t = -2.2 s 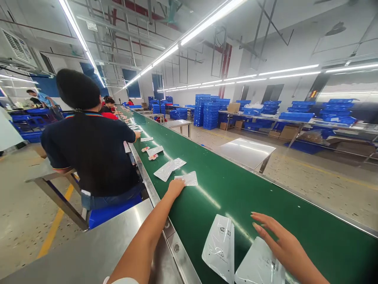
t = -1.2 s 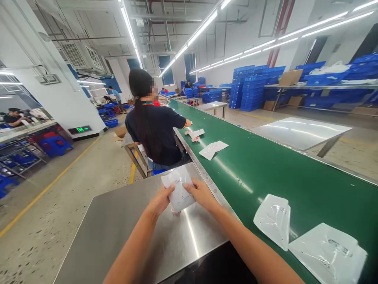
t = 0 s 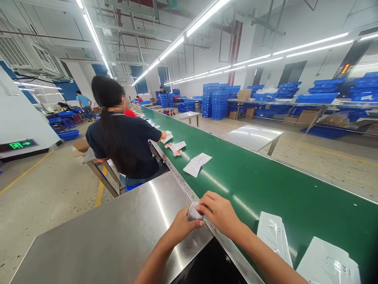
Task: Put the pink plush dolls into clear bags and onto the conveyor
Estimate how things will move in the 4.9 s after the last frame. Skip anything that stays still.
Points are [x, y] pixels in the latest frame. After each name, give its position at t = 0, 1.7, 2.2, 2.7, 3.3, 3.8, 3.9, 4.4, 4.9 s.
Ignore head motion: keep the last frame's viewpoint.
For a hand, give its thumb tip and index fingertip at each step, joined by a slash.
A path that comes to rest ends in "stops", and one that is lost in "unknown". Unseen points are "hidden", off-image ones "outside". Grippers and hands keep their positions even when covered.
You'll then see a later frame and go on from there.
white plastic pouch: [194, 212] [309, 242] [309, 242] [309, 242] hidden hidden hidden hidden hidden
white plastic pouch: hidden hidden hidden [196, 203] [179, 194] [190, 196] [191, 197] [202, 200] [210, 195]
pink plush doll: [177, 153] [177, 153] [177, 153] [177, 153] [195, 173] [194, 183] [196, 185] [208, 184] hidden

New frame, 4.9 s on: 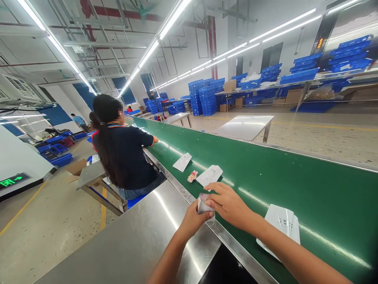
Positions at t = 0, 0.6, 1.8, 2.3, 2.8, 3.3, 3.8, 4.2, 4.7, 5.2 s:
white plastic pouch: [206, 207] [249, 196] [286, 216] [286, 216] [286, 216] hidden hidden hidden hidden hidden
pink plush doll: [193, 176] [200, 179] [180, 197] [180, 198] [179, 201] [178, 202] [180, 198] [179, 200] stops
stack of white pouches: hidden hidden hidden hidden hidden hidden [148, 210] [144, 216] [150, 214] [153, 226]
left hand: [214, 213]/[210, 205] [201, 177]/[198, 173] [182, 195]/[179, 192] [178, 195]/[177, 193] [171, 194]/[173, 192] [172, 194]/[173, 193] [180, 203]/[182, 197] [164, 212]/[160, 203] [149, 210]/[140, 209] [148, 222]/[142, 230]
right hand: [209, 200]/[207, 203] [247, 184]/[258, 195] [193, 202]/[189, 199] [188, 205]/[183, 198] [189, 202]/[184, 196] [188, 201]/[183, 196] [189, 198]/[188, 194] [189, 198]/[187, 194] [189, 199]/[187, 194] [163, 228]/[161, 217]

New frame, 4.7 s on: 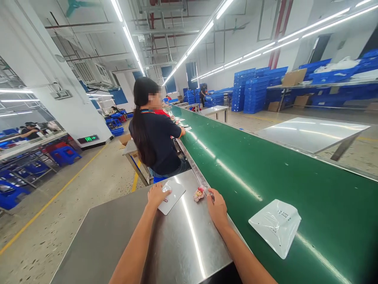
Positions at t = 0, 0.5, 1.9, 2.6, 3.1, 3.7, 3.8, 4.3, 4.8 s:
pink plush doll: [201, 192] [199, 193] [199, 193] [199, 193] [196, 193] [203, 210] [209, 210] hidden hidden
stack of white pouches: [170, 195] [171, 206] [157, 231] [154, 228] stops
white plastic pouch: hidden hidden hidden [172, 251] [189, 231] [201, 227] [200, 227] [219, 224] [313, 251]
left hand: [170, 190]/[163, 187] [167, 201]/[161, 205] [141, 222]/[142, 222] [170, 238]/[180, 229] [192, 223]/[192, 224] [205, 229]/[202, 223] [207, 230]/[204, 222] [229, 234]/[228, 232] [220, 195]/[220, 188]
right hand: [210, 196]/[209, 190] [179, 213]/[180, 202] [160, 228]/[164, 209] [181, 220]/[178, 221] [198, 185]/[200, 191] [208, 197]/[210, 205] [211, 199]/[213, 207] [216, 234]/[217, 237] [323, 231]/[331, 249]

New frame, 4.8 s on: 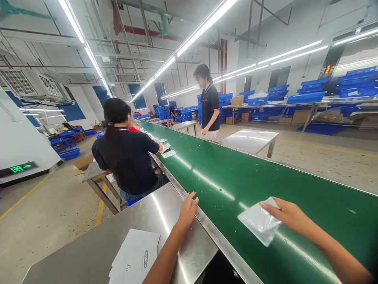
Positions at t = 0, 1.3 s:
left hand: [197, 199]/[197, 193] [187, 188]/[188, 186]
right hand: [262, 204]/[269, 215] [194, 203]/[192, 205]

